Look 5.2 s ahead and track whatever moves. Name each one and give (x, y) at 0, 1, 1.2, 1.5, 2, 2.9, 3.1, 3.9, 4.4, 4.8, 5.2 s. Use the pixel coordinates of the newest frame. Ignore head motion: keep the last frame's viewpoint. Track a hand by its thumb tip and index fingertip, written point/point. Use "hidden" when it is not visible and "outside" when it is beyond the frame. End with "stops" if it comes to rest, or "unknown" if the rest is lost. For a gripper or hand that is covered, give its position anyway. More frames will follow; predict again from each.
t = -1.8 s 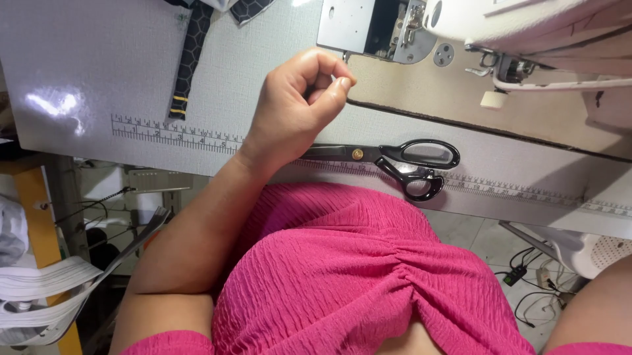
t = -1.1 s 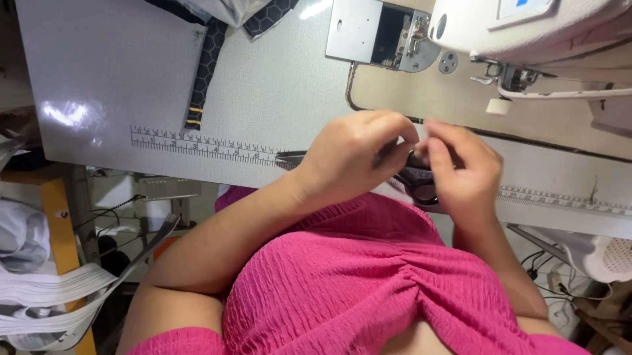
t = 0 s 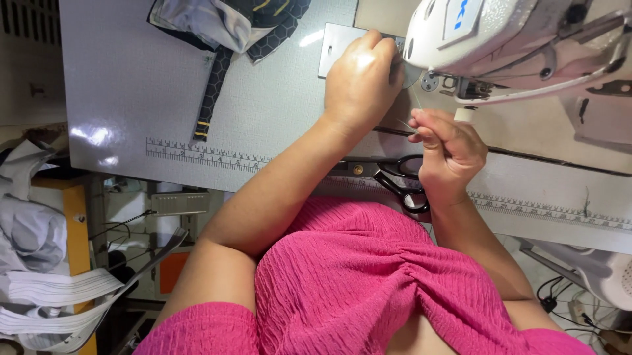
thin dark sewing thread: (415, 101) hidden hidden hidden hidden hidden hidden hidden hidden (383, 113) (385, 113)
left hand: (397, 65)/(384, 65) (383, 74)/(378, 75) (391, 84)/(381, 86) (382, 87)/(376, 92) (379, 98)/(370, 103) (382, 110)/(370, 104) (382, 112)/(370, 106) (357, 86)/(349, 84) (364, 81)/(356, 80) (360, 71)/(363, 66) (377, 76)/(370, 79)
right hand: (424, 125)/(417, 118) (402, 132)/(395, 126) (388, 138)/(381, 133) (417, 100)/(410, 88) (402, 72)/(405, 70) (398, 77)/(398, 73) (403, 78)/(399, 79) (394, 90)/(393, 92) (400, 95)/(396, 95) (410, 92)/(408, 92) (398, 93)/(395, 96)

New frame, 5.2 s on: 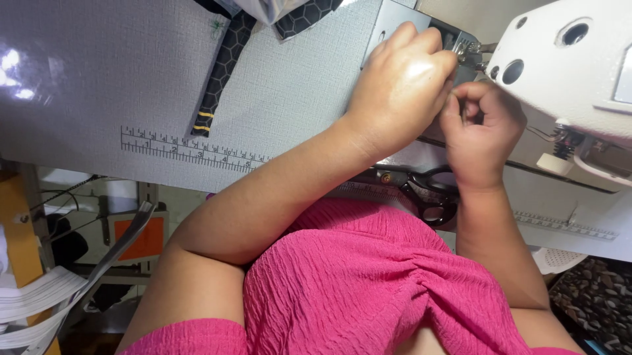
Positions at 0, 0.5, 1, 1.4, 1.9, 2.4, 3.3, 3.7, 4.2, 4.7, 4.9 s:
thin dark sewing thread: (439, 120) (440, 121) (442, 122) (440, 127) (448, 126) (454, 116) (458, 83) (463, 90) (432, 117) (426, 112) (420, 112)
left hand: (447, 78)/(436, 78) (440, 120)/(430, 119) (434, 122)/(423, 127) (437, 91)/(424, 90) (463, 66)/(455, 70) (455, 84)/(438, 85) (462, 83)/(448, 83) (466, 96)/(452, 90) (379, 60)/(386, 16) (369, 68)/(386, 14) (371, 68)/(386, 15)
right hand: (454, 95)/(454, 100) (478, 89)/(467, 87) (463, 106)/(462, 112) (466, 111)/(466, 116) (466, 111)/(466, 119) (475, 107)/(475, 101) (462, 88)/(461, 80) (461, 93)/(463, 86) (467, 91)/(466, 84) (456, 100)/(454, 92) (434, 120)/(437, 104)

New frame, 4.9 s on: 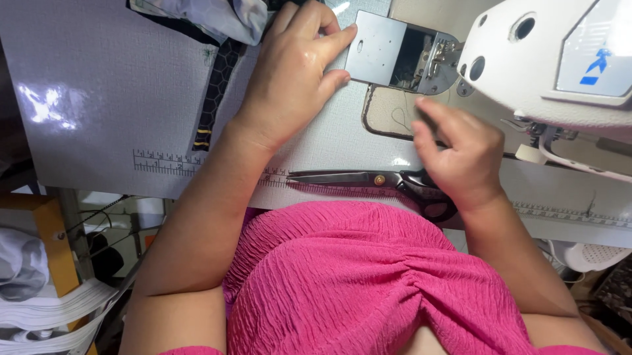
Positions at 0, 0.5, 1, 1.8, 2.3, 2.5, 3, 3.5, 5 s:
black tailor's scissors: (379, 179) (379, 179) (379, 179) (379, 179) (379, 179) (379, 179) (384, 180) (380, 177) (400, 163)
metal bobbin slide plate: (376, 48) (378, 49) (404, 57) (417, 58) stops
thin dark sewing thread: (403, 115) (415, 112) (417, 113) (411, 144) (431, 141) (451, 144) hidden hidden hidden
left hand: (349, 79)/(354, 30) (344, 78)/(357, 33) (374, 81)/(384, 42) (405, 107)/(435, 91) (416, 101)/(457, 89) (407, 93)/(450, 82) (378, 95)/(428, 81) (342, 108)/(392, 94) (377, 86)/(372, 88)
right hand: (417, 122)/(418, 107) (411, 134)/(410, 115) (420, 131)/(416, 117) (439, 127)/(444, 103) (447, 150)/(449, 130) (471, 164)/(473, 147) (443, 225)/(452, 195) (440, 228)/(439, 200) (421, 226)/(407, 213)

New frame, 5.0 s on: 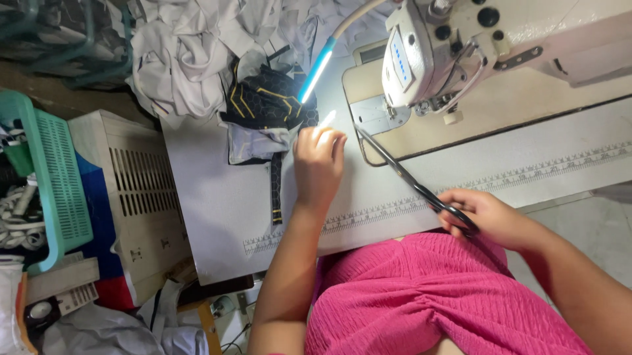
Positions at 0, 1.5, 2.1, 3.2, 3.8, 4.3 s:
black tailor's scissors: (410, 180) (539, 99) stops
blue gooseneck lamp: (316, 72) (343, 45) (320, 56) stops
black and yellow honeycomb fabric piece with pale reverse: (267, 108) (267, 108) (267, 108) (311, 161) (314, 158) (325, 159)
left hand: (342, 138)/(339, 140) (334, 69)/(325, 43) (312, 109)/(251, 50) (312, 183)/(316, 169) (114, 177)/(85, 169) (300, 182)/(298, 178)
right hand: (448, 214)/(437, 212) (537, 150)/(533, 133) (468, 164)/(456, 151) (344, 194)/(339, 184) (353, 200)/(346, 191) (363, 199)/(361, 193)

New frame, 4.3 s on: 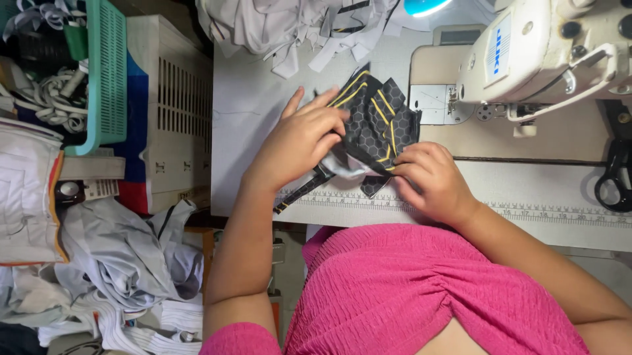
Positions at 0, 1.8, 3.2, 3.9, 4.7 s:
black and yellow honeycomb fabric piece with pale reverse: (367, 128) (519, 227) (417, 178) (411, 174) (439, 200)
left hand: (341, 141)/(339, 136) (366, 171)/(366, 133) (384, 126)/(388, 102) (359, 198)/(363, 171) (417, 184)/(412, 145)
right hand: (395, 178)/(395, 172) outside/(621, 241) (487, 213)/(485, 206) (452, 177)/(433, 160) (478, 182)/(469, 171)

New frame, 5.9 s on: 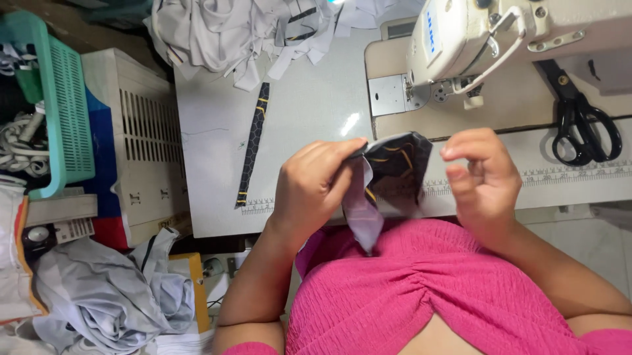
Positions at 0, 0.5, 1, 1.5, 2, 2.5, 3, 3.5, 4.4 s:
black and yellow honeycomb fabric piece with pale reverse: (385, 179) (357, 171) (353, 178) (350, 173) (357, 168) (364, 170) (361, 172) (352, 169) (353, 169)
left hand: (350, 162)/(363, 145) (313, 148)/(324, 140) (322, 139)/(329, 136) (321, 130)/(321, 135) (329, 125)/(326, 130) (347, 148)/(349, 139) (341, 148)/(354, 132) (359, 159)/(354, 132) (354, 151)/(351, 128)
right hand: (453, 165)/(448, 158) (392, 159)/(391, 140) (385, 168)/(389, 135) (392, 155)/(388, 134) (404, 155)/(400, 130) (398, 163)/(386, 149) (394, 183)/(381, 170) (386, 195)/(375, 182) (379, 205)/(366, 190)

